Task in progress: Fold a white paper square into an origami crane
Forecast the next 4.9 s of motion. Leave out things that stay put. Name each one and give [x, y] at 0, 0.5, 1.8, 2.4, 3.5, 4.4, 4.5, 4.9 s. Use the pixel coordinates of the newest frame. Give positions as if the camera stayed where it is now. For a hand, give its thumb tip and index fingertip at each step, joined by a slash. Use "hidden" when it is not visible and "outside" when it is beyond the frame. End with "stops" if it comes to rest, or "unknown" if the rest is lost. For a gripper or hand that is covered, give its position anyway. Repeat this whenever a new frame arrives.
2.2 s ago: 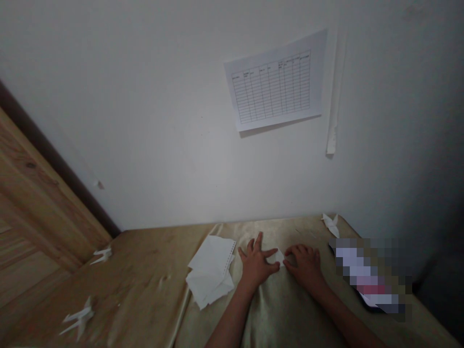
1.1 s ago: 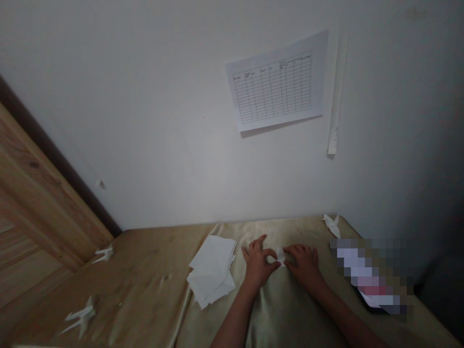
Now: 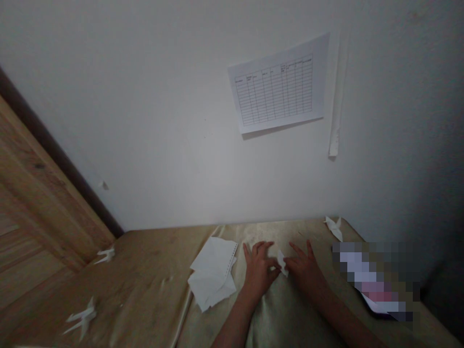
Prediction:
left hand: [280, 274]/[282, 270] [280, 274]/[283, 268] [281, 272]/[282, 267] [280, 271]/[280, 254] [282, 268]/[281, 259] [282, 271]/[280, 265] [281, 270]/[281, 265] [284, 276]/[283, 269]
right hand: [290, 266]/[283, 271] [293, 267]/[282, 268] [290, 267]/[288, 262] [288, 266]/[285, 261] [288, 267]/[284, 267] [290, 265]/[288, 265] [290, 264]/[288, 265] [293, 268]/[286, 270]

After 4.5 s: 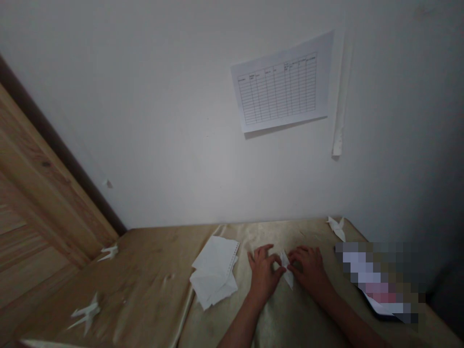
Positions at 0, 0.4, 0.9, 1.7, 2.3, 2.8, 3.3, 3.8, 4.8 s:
left hand: [283, 269]/[282, 265] [286, 275]/[285, 268] [284, 276]/[286, 273] [284, 279]/[287, 271] [283, 279]/[286, 270] [289, 284]/[285, 273] [289, 283]/[276, 258] [282, 267]/[281, 266] [286, 266]/[286, 262]
right hand: [291, 264]/[289, 264] [294, 267]/[288, 270] [295, 267]/[288, 274] [296, 273]/[287, 275] [293, 274]/[289, 273] [293, 271]/[287, 272] [291, 269]/[285, 259] [291, 266]/[288, 258] [290, 260]/[287, 259]

